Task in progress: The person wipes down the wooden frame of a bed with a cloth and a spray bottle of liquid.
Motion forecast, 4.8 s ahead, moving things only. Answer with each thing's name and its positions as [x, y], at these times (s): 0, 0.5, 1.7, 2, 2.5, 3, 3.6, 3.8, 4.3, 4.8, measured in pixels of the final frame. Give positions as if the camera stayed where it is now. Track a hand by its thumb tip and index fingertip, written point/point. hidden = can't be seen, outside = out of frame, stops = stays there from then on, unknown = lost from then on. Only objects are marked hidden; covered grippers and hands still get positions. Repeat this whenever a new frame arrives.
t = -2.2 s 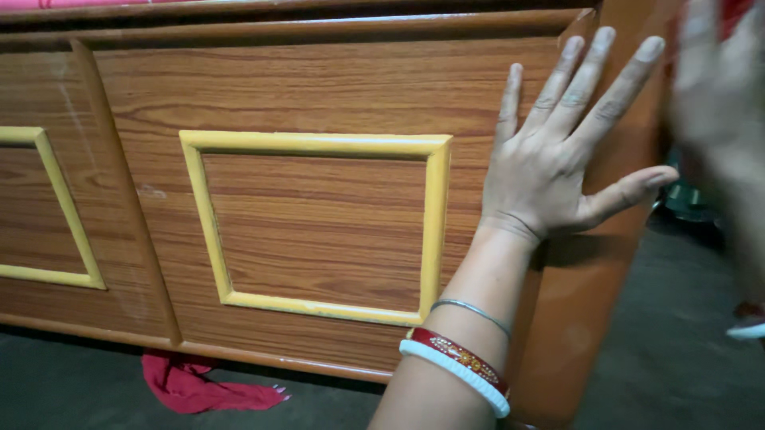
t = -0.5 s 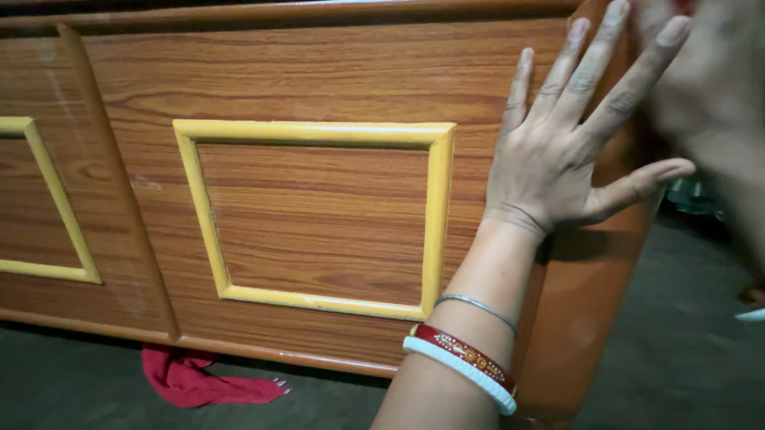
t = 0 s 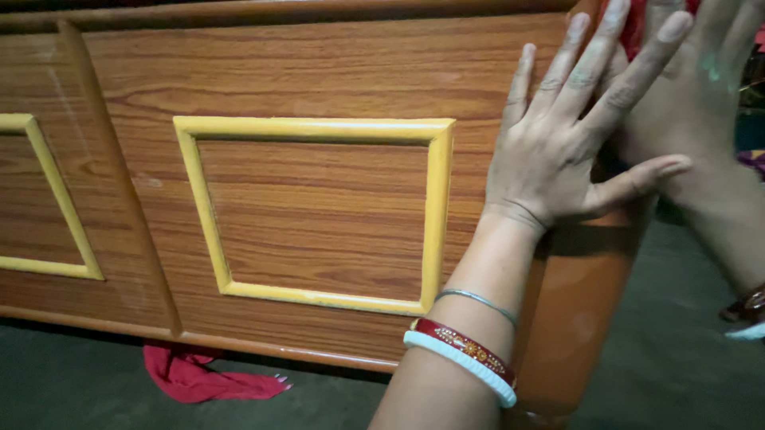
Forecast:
red wiping cloth: [682, 10] [671, 16] [681, 91] outside [696, 61] [674, 135] [668, 124] [728, 1] [668, 122] [657, 161]
left hand: [725, 158]/[711, 21] [668, 175]/[658, 55] [680, 166]/[669, 49] [687, 174]/[674, 54] [677, 177]/[663, 57] [700, 168]/[661, 59] [689, 167]/[676, 36] [688, 167]/[672, 38] [685, 168]/[677, 40] [711, 159]/[679, 45]

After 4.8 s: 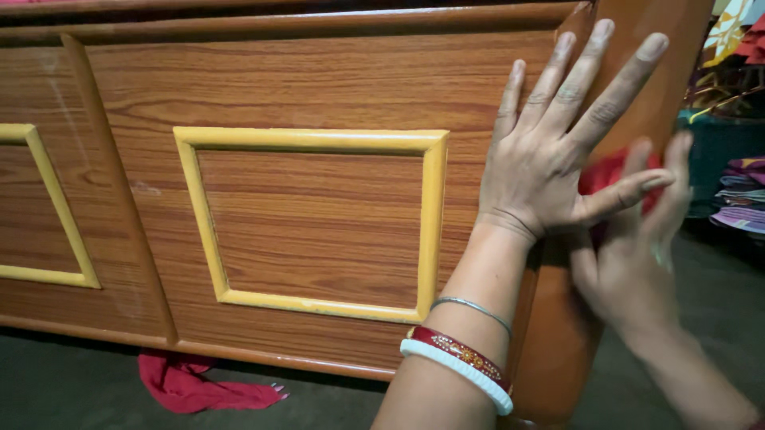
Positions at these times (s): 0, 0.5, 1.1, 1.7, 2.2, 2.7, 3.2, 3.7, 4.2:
red wiping cloth: [617, 188] [655, 132] [635, 195] [615, 236] [600, 296] [579, 313] [570, 331] [556, 356] [547, 364]
left hand: [659, 187]/[621, 91] [685, 187]/[670, 54] [706, 183]/[703, 38] [653, 254]/[654, 160] [662, 252]/[657, 156] [657, 253]/[649, 162] [640, 252]/[629, 161] [619, 253]/[602, 177] [613, 251]/[594, 178]
right hand: [568, 216]/[643, 150] [586, 170]/[683, 96] [578, 230]/[681, 163] [572, 260]/[662, 210] [560, 302]/[637, 264] [547, 322]/[622, 296] [537, 336]/[608, 305] [525, 357]/[586, 326] [518, 367]/[573, 335]

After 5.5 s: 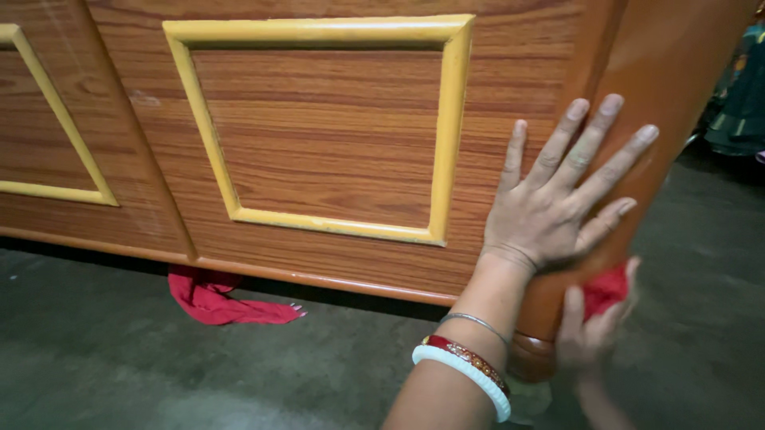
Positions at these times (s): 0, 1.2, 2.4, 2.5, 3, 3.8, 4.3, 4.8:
red wiping cloth: [604, 291] [640, 242] [698, 118] [662, 175] [738, 63] [756, 45] outside outside
left hand: [635, 196]/[652, 135] [653, 209]/[664, 135] [724, 108]/outside [725, 110]/outside [747, 121]/outside outside outside outside
right hand: [565, 289]/[636, 259] [621, 259]/[666, 223] [643, 140]/[760, 82] [620, 191]/[735, 134] [654, 108]/outside [686, 73]/outside [675, 46]/outside outside

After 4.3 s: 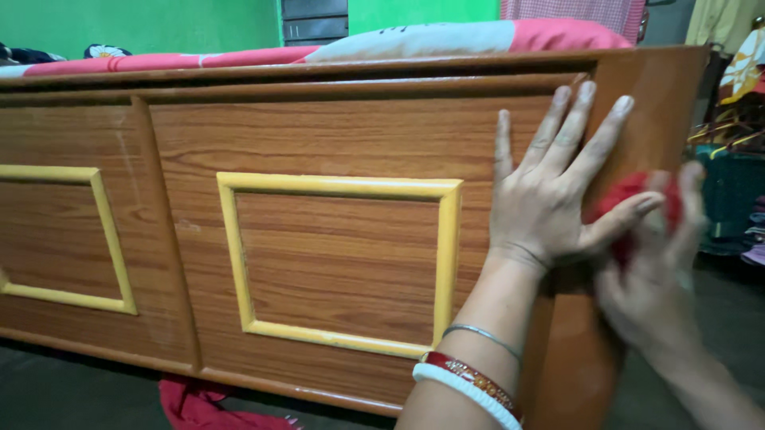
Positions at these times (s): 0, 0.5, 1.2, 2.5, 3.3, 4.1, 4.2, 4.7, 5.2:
red wiping cloth: [633, 213] [655, 150] [634, 154] [670, 99] [632, 75] [628, 162] [649, 135] [660, 165] [658, 135]
left hand: [653, 203]/[621, 106] [662, 205]/[630, 101] [649, 210]/[612, 107] [641, 205]/[603, 102] [636, 206]/[592, 100] [634, 209]/[593, 104] [634, 208]/[592, 101] [652, 159]/[607, 65] [685, 97]/outside
right hand: [595, 241]/[665, 175] [601, 191]/[663, 119] [592, 203]/[652, 121] [616, 150]/[637, 85] [597, 124]/[652, 49] [584, 203]/[652, 119] [602, 161]/[688, 89] [608, 207]/[682, 114] [611, 173]/[673, 83]

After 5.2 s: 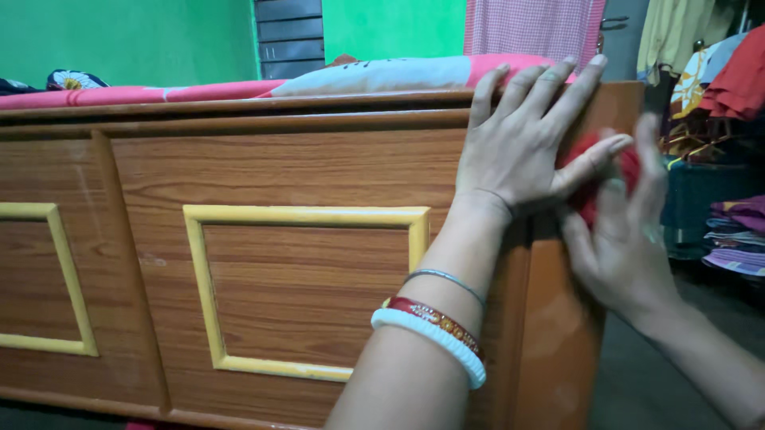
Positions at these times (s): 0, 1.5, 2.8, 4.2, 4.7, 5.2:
red wiping cloth: [601, 176] [637, 53] [619, 99] [622, 151] [602, 265] [617, 254]
left hand: [620, 143]/[593, 53] [640, 151]/[601, 29] [637, 149]/[591, 31] [647, 174]/[630, 73] [655, 211]/[642, 92] [662, 207]/[641, 89]
right hand: [566, 208]/[608, 132] [595, 84]/[662, 1] [560, 166]/[614, 69] [599, 175]/[655, 95] [579, 248]/[632, 190] [576, 269]/[640, 209]

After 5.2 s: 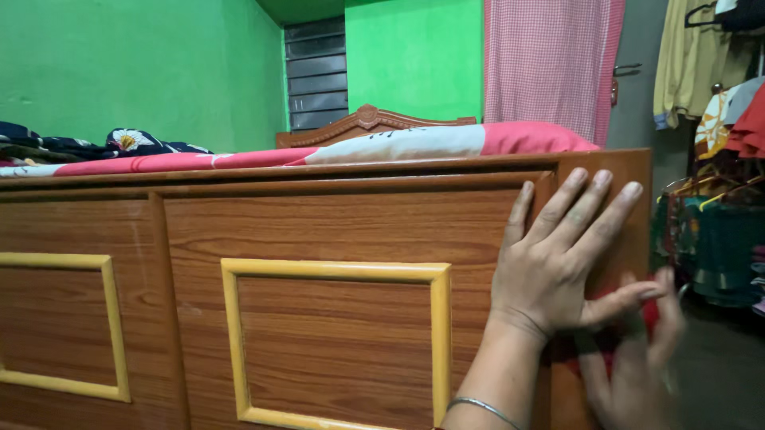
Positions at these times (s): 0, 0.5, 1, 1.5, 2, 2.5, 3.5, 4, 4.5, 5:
red wiping cloth: [622, 328] [611, 323] [608, 338] [615, 330] [619, 339] [598, 419] [613, 422] outside outside outside
left hand: [657, 288]/[627, 187] [652, 298]/[625, 199] [652, 300]/[622, 200] [643, 294]/[614, 200] [648, 297]/[615, 201] [633, 322]/[617, 253] [652, 344]/[639, 262] [650, 345]/[637, 265] [640, 349]/[630, 268] [629, 340]/[613, 265]
right hand: [585, 340]/[638, 288] [569, 340]/[633, 286] [579, 337]/[635, 295] [587, 332]/[647, 290] [596, 342]/[643, 303] [587, 418]/[630, 373] [595, 419]/[656, 375] outside/[631, 415] [567, 428]/[620, 421] outside/[627, 424]

